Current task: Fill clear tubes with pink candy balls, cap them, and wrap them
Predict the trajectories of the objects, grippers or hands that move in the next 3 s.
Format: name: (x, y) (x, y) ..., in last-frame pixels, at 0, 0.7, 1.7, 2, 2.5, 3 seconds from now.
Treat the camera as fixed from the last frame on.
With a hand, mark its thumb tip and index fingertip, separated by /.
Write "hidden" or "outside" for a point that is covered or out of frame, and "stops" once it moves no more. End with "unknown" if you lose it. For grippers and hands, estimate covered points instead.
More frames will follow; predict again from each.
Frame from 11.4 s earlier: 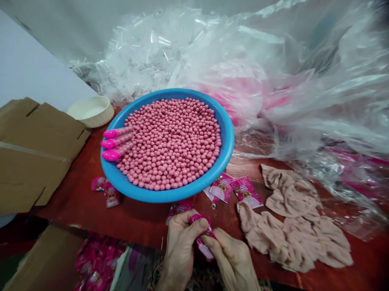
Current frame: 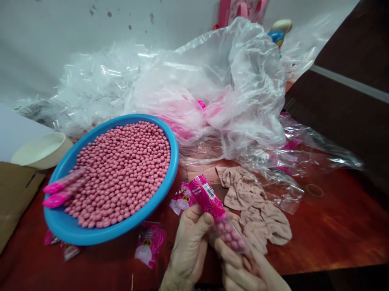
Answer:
clear candy tube with pink cap: (227, 230) (208, 222) (211, 222) (205, 225) (204, 226) (194, 221)
pink printed candy wrapper: (205, 196) (198, 199) (198, 196) (196, 195) (192, 201) (193, 192)
left hand: (214, 212)/(218, 210) (206, 217)/(209, 209) (199, 216)/(199, 211) (191, 215)/(198, 212) (192, 217)/(198, 225) (186, 211)/(189, 212)
right hand: (239, 225)/(230, 259) (214, 228)/(213, 200) (211, 233)/(211, 211) (206, 234)/(210, 210) (206, 236)/(211, 213) (199, 233)/(201, 206)

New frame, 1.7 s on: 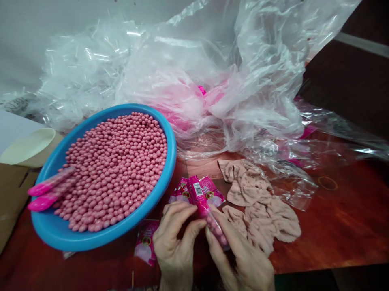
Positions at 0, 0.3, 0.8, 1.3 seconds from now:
clear candy tube with pink cap: (212, 223) (206, 227) (205, 227) (194, 222)
pink printed candy wrapper: (198, 194) (195, 194) (191, 200) (192, 190)
left hand: (200, 217)/(199, 212) (190, 215)/(197, 213) (191, 217)/(198, 226) (185, 210)/(188, 212)
right hand: (212, 234)/(212, 211) (206, 235)/(211, 212) (207, 237)/(212, 214) (199, 237)/(201, 205)

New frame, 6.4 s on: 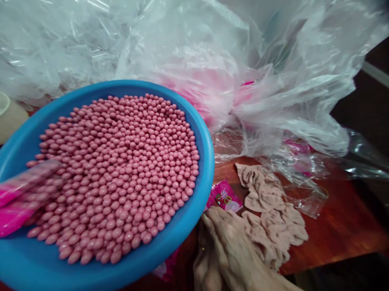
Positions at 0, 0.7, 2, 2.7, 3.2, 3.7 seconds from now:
clear candy tube with pink cap: hidden (199, 255) hidden (198, 257) (183, 286) outside
pink printed candy wrapper: hidden (206, 267) hidden (203, 268) outside outside
left hand: (223, 241)/(223, 227) (209, 257)/(213, 245) (214, 254)/(216, 237) (207, 263)/(201, 242) (175, 282)/(177, 257) (150, 289)/(152, 282)

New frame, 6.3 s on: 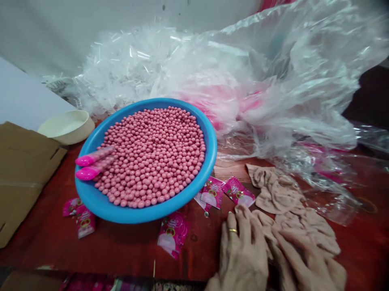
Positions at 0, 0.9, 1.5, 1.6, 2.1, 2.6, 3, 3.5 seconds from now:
pink printed candy wrapper: (173, 234) (178, 237) (183, 235) (183, 235) (184, 242) (183, 241) (164, 250) hidden
left hand: (246, 232)/(250, 218) (179, 231)/(173, 227) (183, 231)/(178, 224) (183, 231)/(177, 224) (176, 235)/(172, 219) (183, 241)/(178, 239) (162, 246)/(160, 237) unknown

